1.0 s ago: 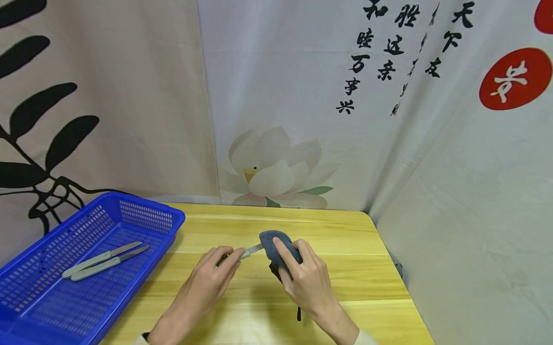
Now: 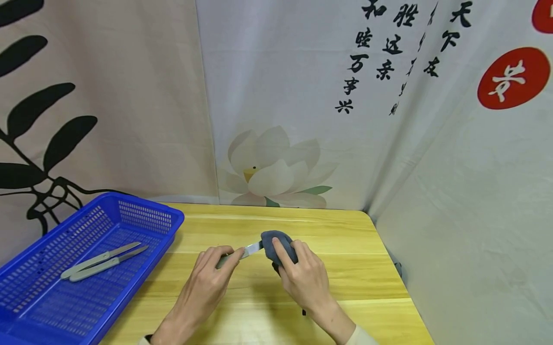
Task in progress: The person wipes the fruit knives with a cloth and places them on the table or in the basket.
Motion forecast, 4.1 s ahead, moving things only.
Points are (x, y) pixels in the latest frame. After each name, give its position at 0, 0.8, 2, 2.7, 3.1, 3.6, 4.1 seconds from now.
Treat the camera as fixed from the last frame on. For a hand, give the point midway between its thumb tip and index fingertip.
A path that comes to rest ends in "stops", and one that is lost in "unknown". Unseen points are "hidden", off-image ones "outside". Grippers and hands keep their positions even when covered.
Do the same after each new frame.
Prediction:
dark blue-gray cloth: (278, 250) (267, 255) (281, 248) (268, 253) (261, 257) (272, 252) (286, 247)
right hand: (272, 252) (261, 256) (275, 249) (262, 254) (255, 259) (266, 253) (280, 246)

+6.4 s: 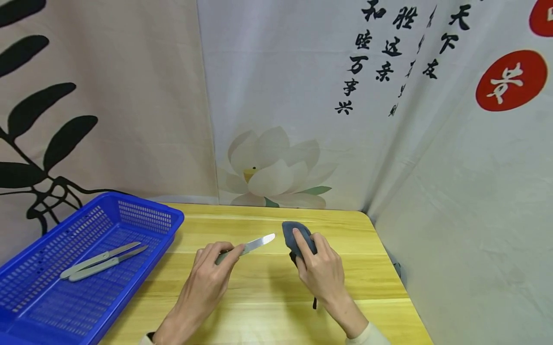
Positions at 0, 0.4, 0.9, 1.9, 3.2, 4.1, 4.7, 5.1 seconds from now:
fruit knife with pale green handle: (245, 248) (247, 249) (247, 250) (243, 252) (246, 252) (231, 254) (147, 245) (115, 253)
dark blue-gray cloth: (298, 241) (274, 252) (266, 256) (290, 245) (274, 253) (297, 248) (302, 251) (309, 252)
left hand: (238, 252) (240, 254) (242, 253) (236, 256) (240, 257) (222, 258) (136, 252) (103, 257)
right hand: (291, 242) (267, 254) (259, 258) (284, 245) (267, 255) (291, 247) (297, 250) (304, 250)

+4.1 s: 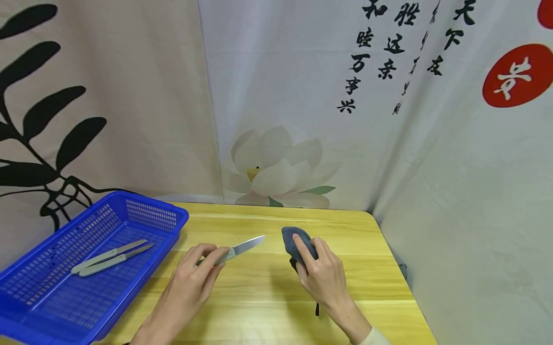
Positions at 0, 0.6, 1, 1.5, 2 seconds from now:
fruit knife with pale green handle: (232, 252) (150, 242) (121, 249) (112, 264) (118, 259)
dark blue-gray cloth: (298, 247) (303, 251) (310, 251) (320, 256) (332, 255)
left hand: (223, 255) (140, 248) (109, 253) (101, 261) (137, 251)
right hand: (292, 246) (298, 249) (305, 249) (314, 251) (328, 247)

